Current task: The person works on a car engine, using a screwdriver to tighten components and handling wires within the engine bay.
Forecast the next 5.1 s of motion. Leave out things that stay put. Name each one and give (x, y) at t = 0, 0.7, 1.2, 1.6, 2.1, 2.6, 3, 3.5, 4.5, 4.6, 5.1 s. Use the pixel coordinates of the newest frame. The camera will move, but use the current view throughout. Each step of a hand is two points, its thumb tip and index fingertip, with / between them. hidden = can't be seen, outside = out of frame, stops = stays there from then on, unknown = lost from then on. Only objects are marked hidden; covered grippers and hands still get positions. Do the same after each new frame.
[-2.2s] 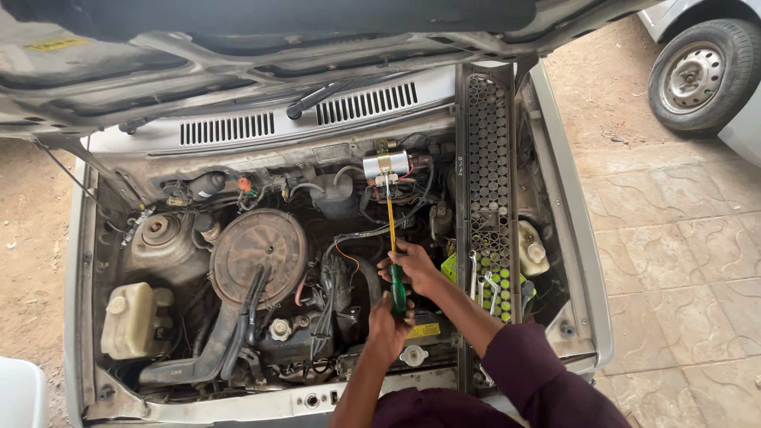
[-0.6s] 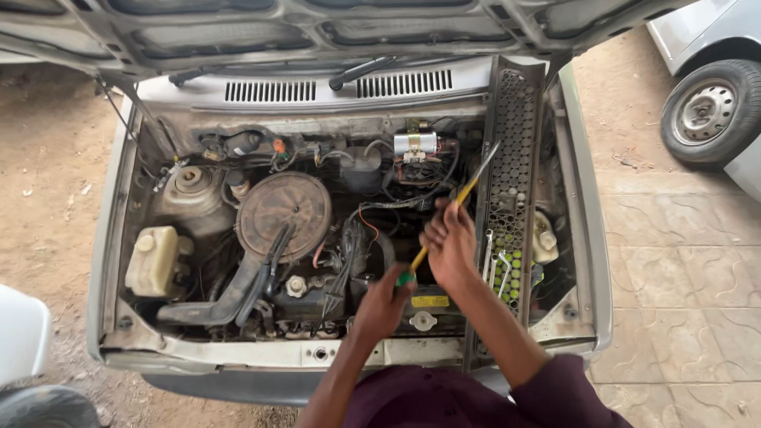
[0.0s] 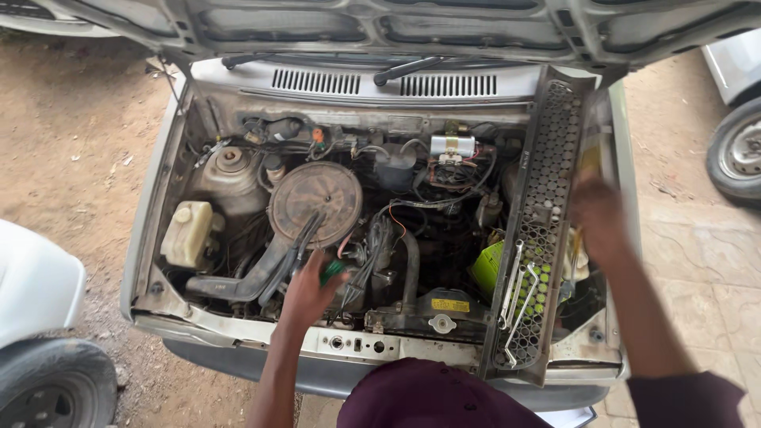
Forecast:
long screwdriver with green handle and yellow shaft: (335, 269) (457, 248) (473, 251) (482, 251) (485, 250) (499, 216) (482, 203) (429, 233) (447, 228) stops
left hand: (342, 276)/(328, 261) (386, 253)/(375, 232) (404, 260)/(404, 237) (424, 259)/(423, 237) (428, 259)/(425, 239) (445, 256)/(439, 239) (449, 264)/(445, 249) (418, 262)/(424, 272) (438, 265)/(448, 270) stops
right hand: (576, 188)/(568, 189) (462, 256)/(457, 244) (467, 256)/(486, 254) (485, 251)/(482, 254) (475, 247)/(488, 251) (473, 224)/(472, 221) (461, 219)/(470, 231) (437, 245)/(454, 231) (443, 231)/(442, 225) stops

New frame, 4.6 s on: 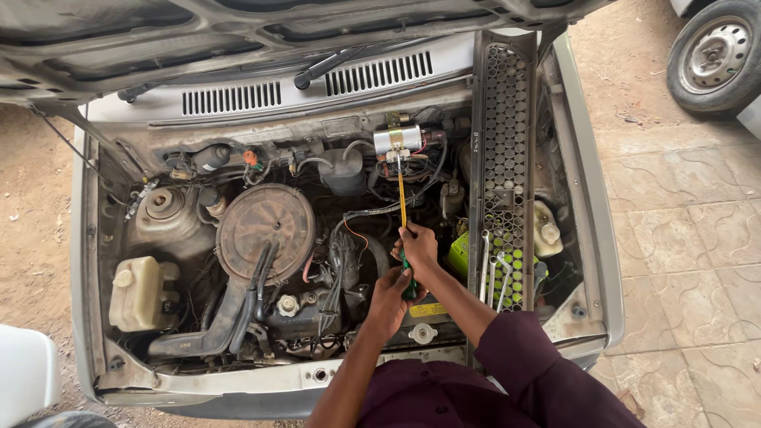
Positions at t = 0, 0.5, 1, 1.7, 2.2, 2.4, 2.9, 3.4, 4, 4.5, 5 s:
right hand: (402, 229)/(401, 220) (401, 229)/(404, 217) (401, 228)/(402, 219) (403, 229)/(403, 220) (405, 230)/(407, 219) (406, 229)/(407, 220) (405, 229)/(408, 219) (404, 230)/(406, 220) (401, 235)/(396, 244) (404, 236)/(396, 240) (403, 236)/(397, 227)

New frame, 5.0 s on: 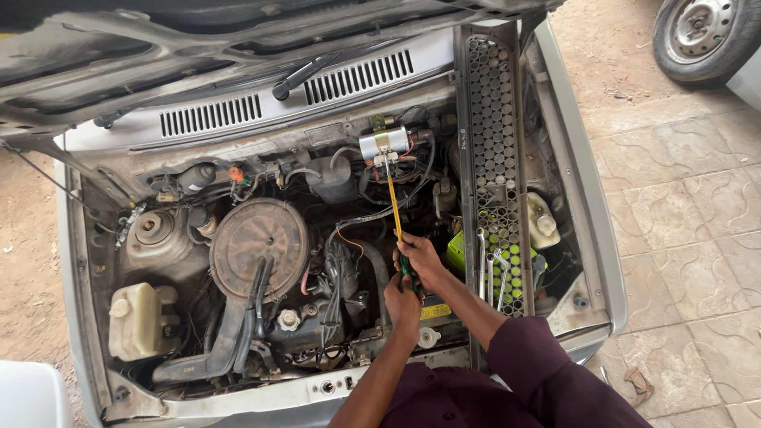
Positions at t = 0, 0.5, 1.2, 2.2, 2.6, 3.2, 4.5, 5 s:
left hand: (407, 277)/(417, 274) (406, 281)/(418, 275) (399, 281)/(412, 272) (398, 273)/(412, 274) (409, 273)/(421, 281) (393, 275)/(411, 275) (406, 271)/(415, 282) (390, 267)/(411, 275)
right hand: (399, 241)/(393, 232) (402, 245)/(400, 232) (397, 260)/(406, 231) (394, 251)/(403, 225) (392, 251)/(411, 220) (398, 254)/(402, 225) (390, 247)/(396, 252) (394, 241)/(390, 240)

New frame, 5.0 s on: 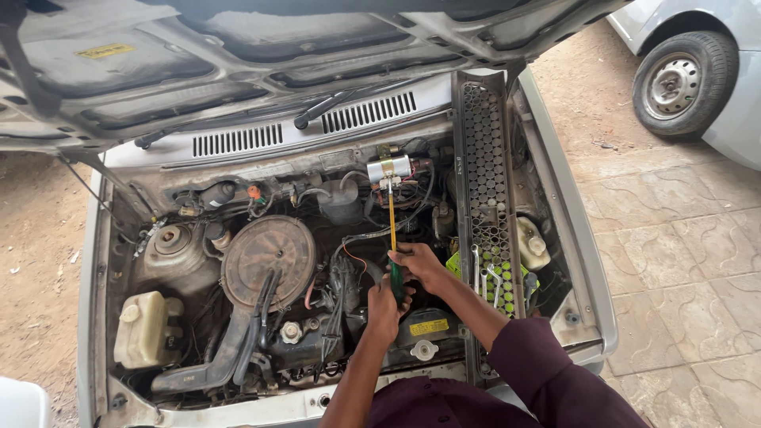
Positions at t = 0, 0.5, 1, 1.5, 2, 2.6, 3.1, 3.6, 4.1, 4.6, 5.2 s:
left hand: (386, 275)/(405, 282) (389, 274)/(407, 288) (381, 267)/(397, 281) (385, 274)/(399, 277) (403, 274)/(410, 284) (399, 269)/(414, 280) (397, 273)/(412, 281) (410, 274)/(416, 282) (403, 276)/(420, 285) stops
right hand: (390, 252)/(386, 253) (383, 253)/(389, 260) (381, 255)/(391, 260) (390, 254)/(396, 243) (391, 252)/(396, 246) (392, 246)/(398, 237) (396, 249)/(392, 247) (393, 253)/(400, 238) (395, 258)/(403, 237) (405, 251)/(407, 237) (399, 245)/(408, 241)

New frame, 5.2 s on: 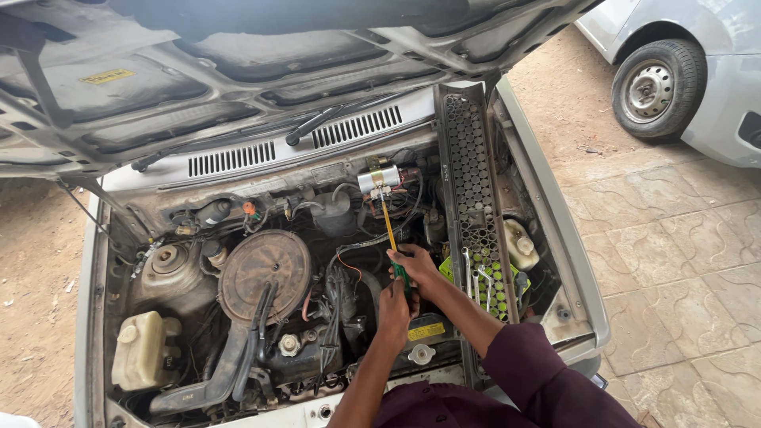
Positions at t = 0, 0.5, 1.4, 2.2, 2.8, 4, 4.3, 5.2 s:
left hand: (398, 278)/(414, 289) (392, 280)/(409, 283) (403, 282)/(411, 291) (398, 285)/(410, 286) (402, 285)/(417, 289) (407, 284)/(415, 291) (411, 283)/(420, 290) (424, 288)/(414, 290)
right hand: (390, 252)/(399, 248) (390, 252)/(391, 253) (383, 260)/(397, 249) (398, 253)/(404, 250) (402, 252)/(406, 246) (402, 263)/(410, 252) (401, 257)/(408, 246) (401, 259)/(415, 241)

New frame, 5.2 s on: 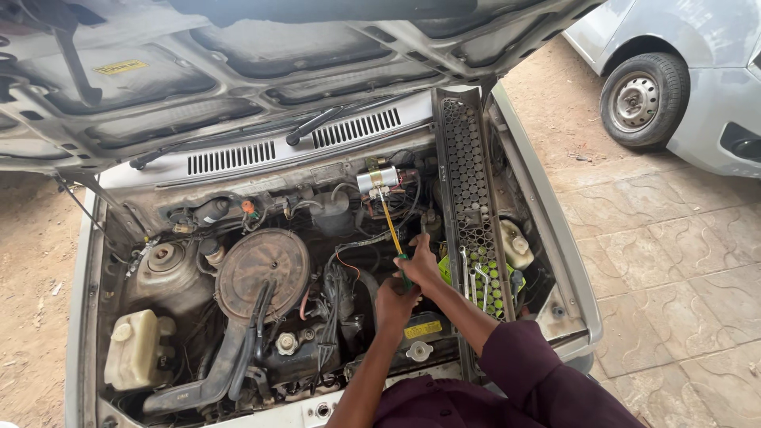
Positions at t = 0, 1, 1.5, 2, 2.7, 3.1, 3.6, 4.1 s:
right hand: (398, 258)/(412, 240) (396, 253)/(405, 254) (408, 253)/(404, 254) (401, 254)/(401, 256) (403, 255)/(403, 254) (398, 259)/(405, 249) stops

